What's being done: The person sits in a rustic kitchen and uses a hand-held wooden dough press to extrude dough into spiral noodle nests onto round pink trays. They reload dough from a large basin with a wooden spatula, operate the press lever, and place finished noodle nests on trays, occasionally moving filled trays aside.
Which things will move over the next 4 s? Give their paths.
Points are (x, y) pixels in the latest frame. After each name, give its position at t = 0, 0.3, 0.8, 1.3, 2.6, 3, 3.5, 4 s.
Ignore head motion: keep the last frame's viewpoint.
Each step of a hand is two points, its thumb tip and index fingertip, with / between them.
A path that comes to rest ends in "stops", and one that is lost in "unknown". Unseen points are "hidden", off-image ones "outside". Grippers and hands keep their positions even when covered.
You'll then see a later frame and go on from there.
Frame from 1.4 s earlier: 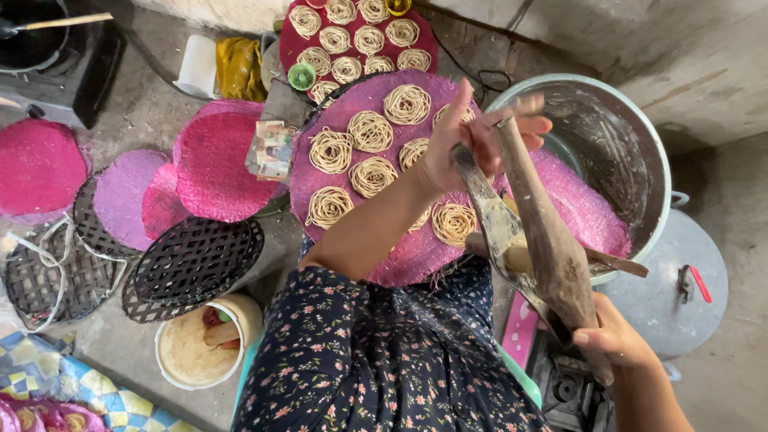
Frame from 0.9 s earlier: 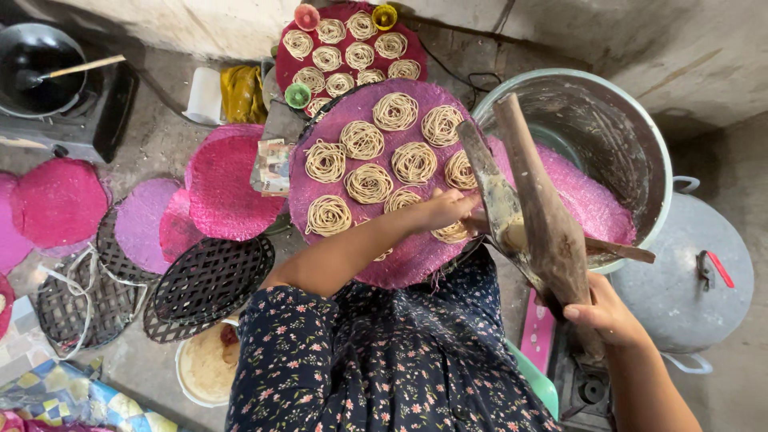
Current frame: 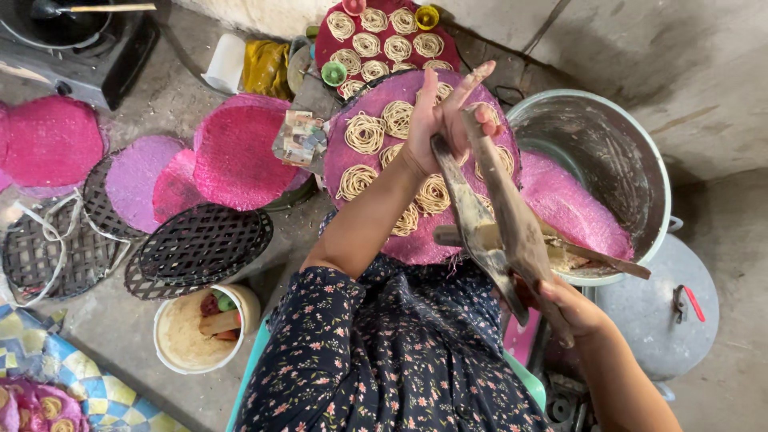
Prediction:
wooden dough press: (506, 234) (503, 236) (514, 240) (503, 257) (626, 226) (551, 214) (539, 210) (551, 207)
left hand: (423, 67)/(492, 63) (412, 82)/(475, 74) (402, 66)/(479, 53) (417, 102)/(480, 111) (406, 198)/(418, 177) (343, 178)/(376, 198) (440, 196)/(467, 208) (559, 167)/(570, 189)
right hand: (547, 286)/(506, 274) (546, 296)/(520, 277) (546, 307)/(531, 285) (539, 329)/(521, 301) (599, 286)/(582, 281) (551, 234)/(536, 241) (543, 234)/(536, 242) (556, 210)/(562, 199)

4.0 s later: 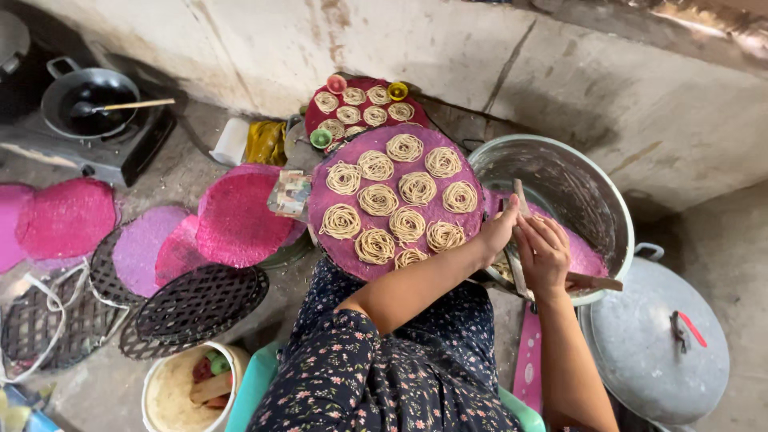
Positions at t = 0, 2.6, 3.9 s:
stack of small colored plastic cups: hidden (344, 177) (353, 218)
left hand: (516, 196)/(534, 217) (357, 194)/(348, 159) (364, 247)/(341, 178)

